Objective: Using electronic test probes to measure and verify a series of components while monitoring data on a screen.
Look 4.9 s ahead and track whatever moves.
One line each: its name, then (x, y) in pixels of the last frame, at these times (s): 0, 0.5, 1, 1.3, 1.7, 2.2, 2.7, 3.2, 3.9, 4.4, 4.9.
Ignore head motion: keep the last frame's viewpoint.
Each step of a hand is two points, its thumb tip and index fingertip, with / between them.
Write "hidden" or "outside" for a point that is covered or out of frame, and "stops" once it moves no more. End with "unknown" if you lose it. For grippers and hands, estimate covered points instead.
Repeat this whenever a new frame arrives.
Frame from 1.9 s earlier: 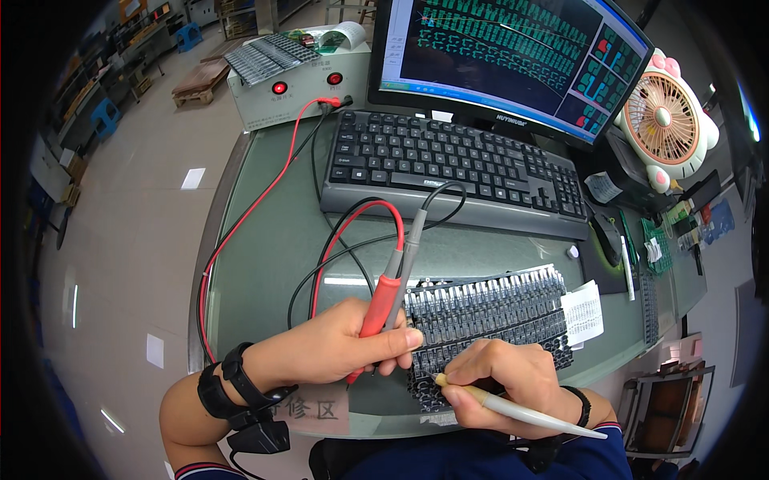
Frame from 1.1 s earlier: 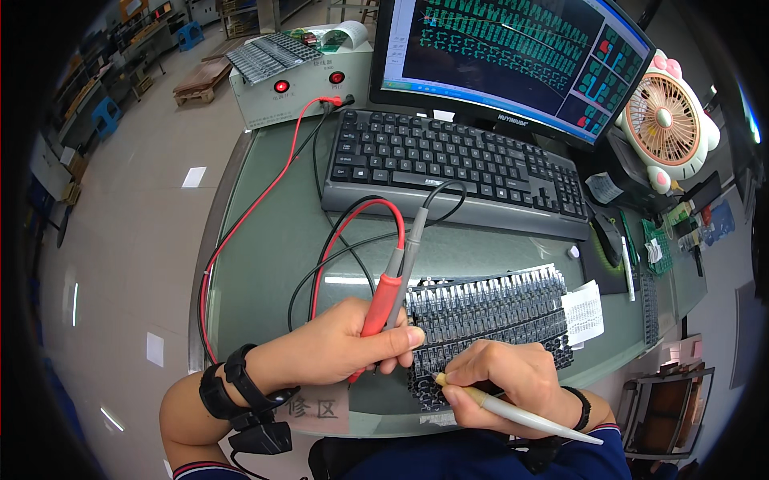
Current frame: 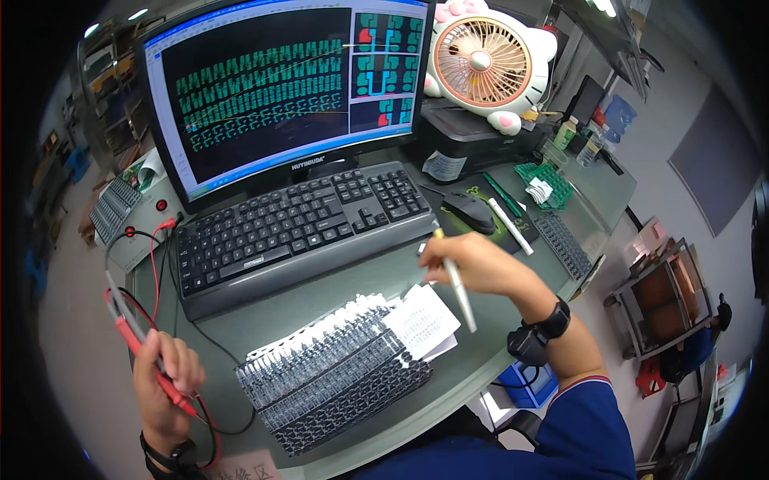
red test probe: (150, 362) (154, 349) (170, 368) (195, 392) (177, 384) (187, 362) (191, 360) (191, 362) (192, 362) (181, 362) (187, 383)
grey test probe: (132, 322) (130, 305) (153, 325) (188, 339) (173, 329) (182, 320) (185, 317) (184, 319) (185, 319) (175, 317) (183, 336)
white-handled craft knife: (457, 282) (412, 265) (440, 307) (324, 384) (367, 366) (359, 425) (354, 430) (355, 429) (352, 429) (372, 396) (351, 376)
black marker pen: hidden hidden (429, 273) (303, 319) (367, 311) (369, 393) (366, 399) (367, 398) (365, 398) (361, 356) (308, 310)
black marker cap: hidden hidden (393, 345) (265, 381) (257, 379) (244, 341) (250, 338) (249, 338) (251, 338) (238, 338) (249, 370)
left hand: (155, 329)/(171, 375) (148, 307)/(167, 350) (196, 348)/(225, 348) (232, 394)/(259, 406) (212, 390)/(236, 413) (209, 346)/(226, 380) (212, 345)/(230, 382) (211, 345)/(231, 383) (213, 348)/(230, 384) (205, 348)/(225, 384) (214, 384)/(236, 413)
right hand: (428, 279)/(427, 263) (417, 302)/(413, 289) (385, 320)/(395, 279) (249, 379)/(267, 350) (299, 354)/(317, 329) (316, 427)/(315, 399) (313, 428)/(310, 406) (313, 430)/(310, 407) (312, 431)/(309, 409) (310, 394)/(318, 370) (254, 355)/(269, 333)

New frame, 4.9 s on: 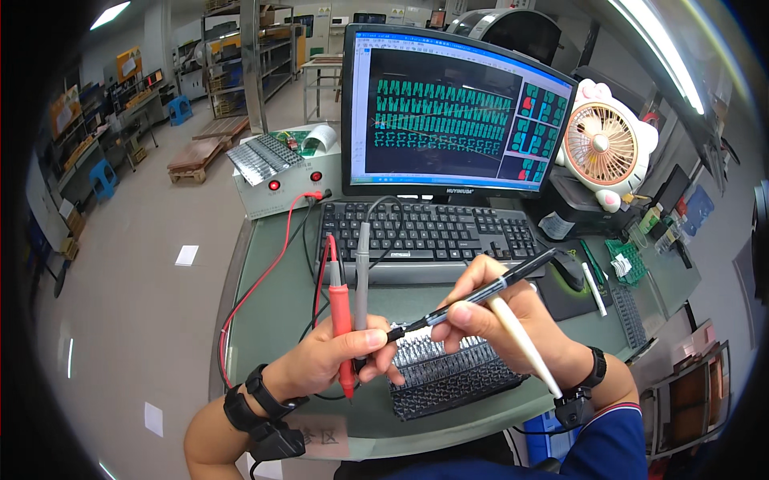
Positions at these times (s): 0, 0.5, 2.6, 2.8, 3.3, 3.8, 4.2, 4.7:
red test probe: (342, 326) (332, 319) (416, 344) (334, 321) (322, 350) (326, 353) stops
grey test probe: (362, 286) (337, 263) (462, 289) (489, 305) (487, 356) stops
white-handled craft knife: (519, 336) (512, 311) (523, 355) (531, 343) (503, 378) (498, 381) stops
black marker pen: (481, 294) (473, 273) hidden hidden (503, 305) stops
black marker cap: (394, 334) (417, 310) hidden hidden (485, 302) stops
left hand: (378, 332)/(378, 364) (380, 321)/(379, 345) (458, 360)/(429, 381) (386, 329)/(379, 343) (374, 371)/(360, 348) (376, 375)/(363, 352) stops
right hand: (453, 309)/(457, 300) (451, 280)/(458, 281) (447, 335)/(427, 314) (464, 321)/(470, 319) (457, 376)/(461, 359) stops

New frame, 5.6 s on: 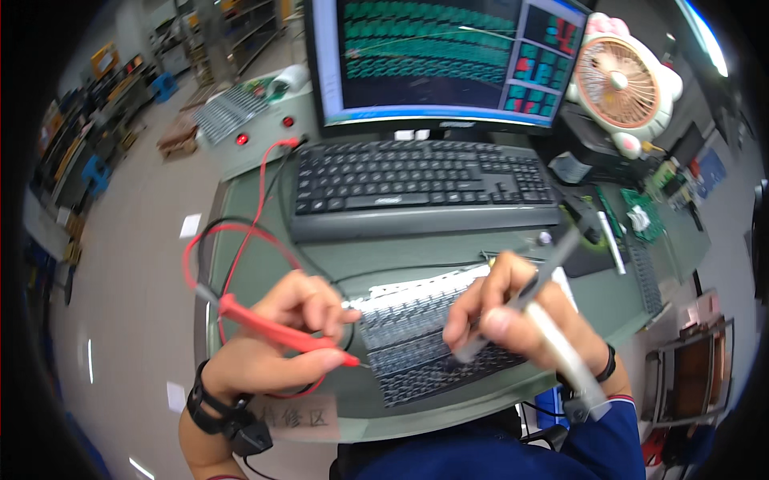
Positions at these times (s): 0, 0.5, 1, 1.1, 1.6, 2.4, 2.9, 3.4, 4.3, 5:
red test probe: (282, 335) (262, 301) (272, 293) (271, 293) (266, 277) (242, 223) (270, 214) (367, 323) (351, 308) (408, 376)
grey test probe: (529, 292) (530, 182) (541, 184) (539, 188) (546, 166) (246, 158) (325, 232) (400, 296) (411, 272) (469, 353)
white-handled craft knife: (560, 348) (544, 221) (556, 217) (553, 220) (594, 215) (534, 326) (653, 312) (579, 319) (606, 324) (569, 410)
black circuit panel with paper slip: (433, 336) (433, 336) (433, 336) (433, 336) (433, 336) (433, 336) (433, 336) (468, 329) (462, 325) (446, 306)
left hand: (343, 361)/(313, 318) (317, 321)/(284, 285) (325, 316)/(293, 283) (323, 316)/(292, 284) (330, 307)/(346, 245) (270, 203)/(273, 194) (293, 175)/(297, 179) (425, 345)/(446, 386) (436, 332)/(451, 368) (484, 419)/(482, 423)
right hand: (484, 320)/(489, 311) (528, 195)/(538, 198) (537, 198)/(541, 209) (536, 200)/(540, 211) (530, 177)/(529, 202) (523, 359)/(524, 286) (641, 307)/(660, 300) (546, 336)/(551, 280) (577, 315)/(593, 284) (542, 409)/(560, 396)

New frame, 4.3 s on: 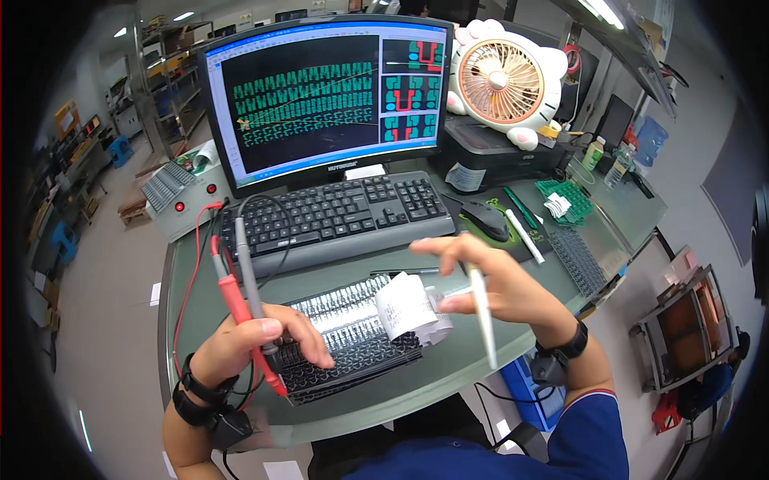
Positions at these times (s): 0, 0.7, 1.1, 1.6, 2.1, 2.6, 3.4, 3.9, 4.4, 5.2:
red test probe: (244, 322) (306, 379) (296, 379) (260, 354) (223, 305) (229, 301) (261, 322) stops
grey test probe: (250, 282) (326, 347) (319, 345) (276, 313) (218, 259) (220, 271) (237, 317) stops
white-handled craft knife: (482, 310) (487, 402) (508, 418) (530, 390) (422, 328) (427, 295) (425, 282) (424, 290) stops
left hand: (277, 324)/(311, 359) (346, 403)/(364, 413) (345, 400)/(362, 412) (303, 373)/(330, 398) (248, 300)/(251, 313) (249, 290)/(249, 312) (189, 216)/(179, 213) (217, 182)/(207, 158) (178, 194)/(192, 168) (174, 187)/(187, 170)
right hand: (444, 307)/(455, 275) (454, 404)/(472, 389) (471, 409)/(493, 399) (487, 376)/(515, 368) (400, 348)/(395, 294) (411, 318)/(407, 275) (407, 304)/(413, 277) (403, 307)/(408, 280) stops

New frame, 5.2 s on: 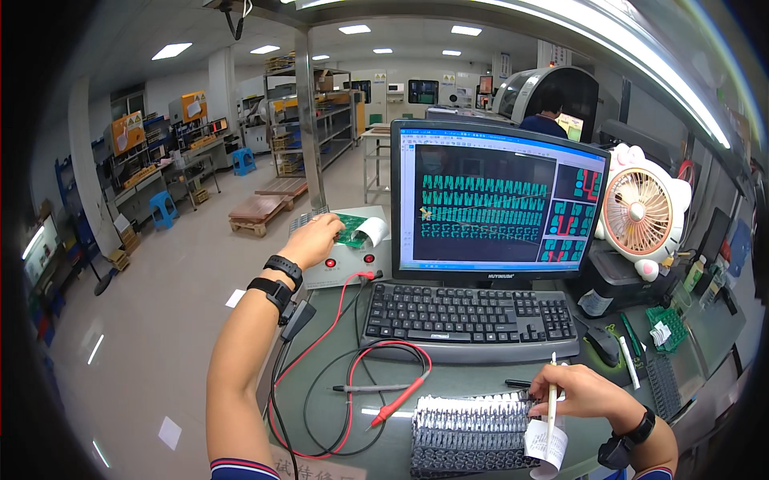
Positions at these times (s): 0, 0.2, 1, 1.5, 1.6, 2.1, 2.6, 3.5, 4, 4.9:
white-handled craft knife: (552, 403) (551, 404) (548, 405) (536, 401) (536, 400) (583, 374) (515, 350) (599, 275) (614, 317) (617, 322)
black circuit panel with paper slip: (305, 223) (300, 225) (325, 227) (327, 224) (323, 226) (330, 230) (340, 236) (340, 236) (340, 236) (315, 236)
small red and yellow cutters: hidden hidden hidden hidden hidden (368, 222) (481, 319) (584, 281) (615, 266) (615, 266)
left hand: (326, 239)/(342, 228) (325, 239)/(328, 234) (362, 248)/(362, 234) (362, 233)/(359, 223) (362, 229)/(357, 220) (345, 210)/(367, 214) (479, 301)/(500, 316) (284, 261)/(301, 278) (325, 245)/(339, 254) (298, 250)/(301, 255)
right hand: (533, 416)/(539, 393) (532, 417)/(536, 394) (531, 418)/(534, 395) (521, 414)/(527, 394) (521, 413)/(526, 393) (560, 350)/(564, 351) (491, 344)/(503, 315) (605, 260)/(615, 255) (617, 296)/(620, 290) (618, 302)/(620, 297)

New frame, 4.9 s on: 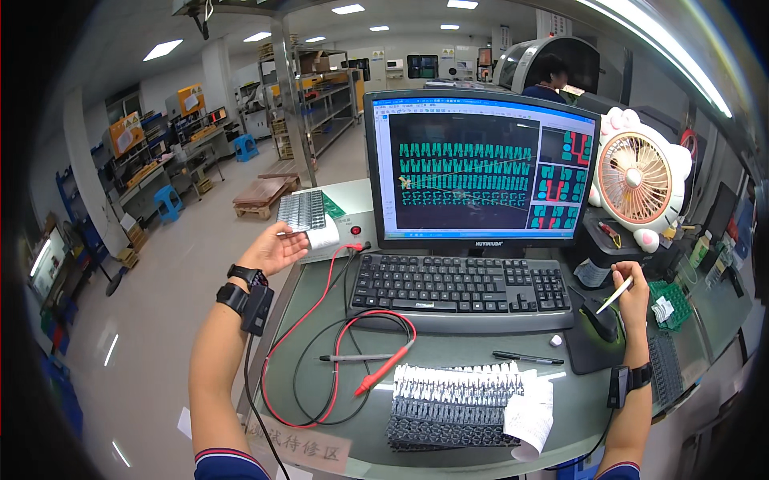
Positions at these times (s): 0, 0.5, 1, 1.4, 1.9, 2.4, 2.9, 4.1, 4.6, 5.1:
white-handled craft knife: (615, 294) (583, 355) (528, 419) (514, 346) (541, 330) (586, 344) (568, 409) (674, 318) (694, 214) (598, 371)
black circuit panel with paper slip: (455, 404) (455, 404) (456, 402) (447, 267) (317, 220) (340, 191) (315, 206) stops
black circuit panel with paper slip: hidden hidden hidden (457, 403) (457, 403) (457, 403) (457, 403) (588, 393) (610, 314) (404, 253)
black circuit panel with paper slip: (302, 211) (303, 212) (316, 220) (316, 220) hidden hidden hidden hidden hidden hidden
left hand: (290, 227)/(293, 231) (288, 217)/(293, 229) (288, 270)/(292, 283) (431, 306)/(455, 329) (299, 224)/(306, 216) (313, 188)/(318, 189) (369, 277)/(372, 257) (418, 438)/(447, 351) (481, 444)/(496, 434) (396, 251)/(424, 250)
right hand: (616, 273)/(618, 268) (559, 344)/(561, 312) (508, 436)/(504, 376) (479, 344)/(512, 267) (511, 323)/(536, 265) (562, 327)/(573, 292) (548, 402)/(549, 379) (638, 298)/(627, 289) (650, 168)/(632, 160) (556, 344)/(566, 330)

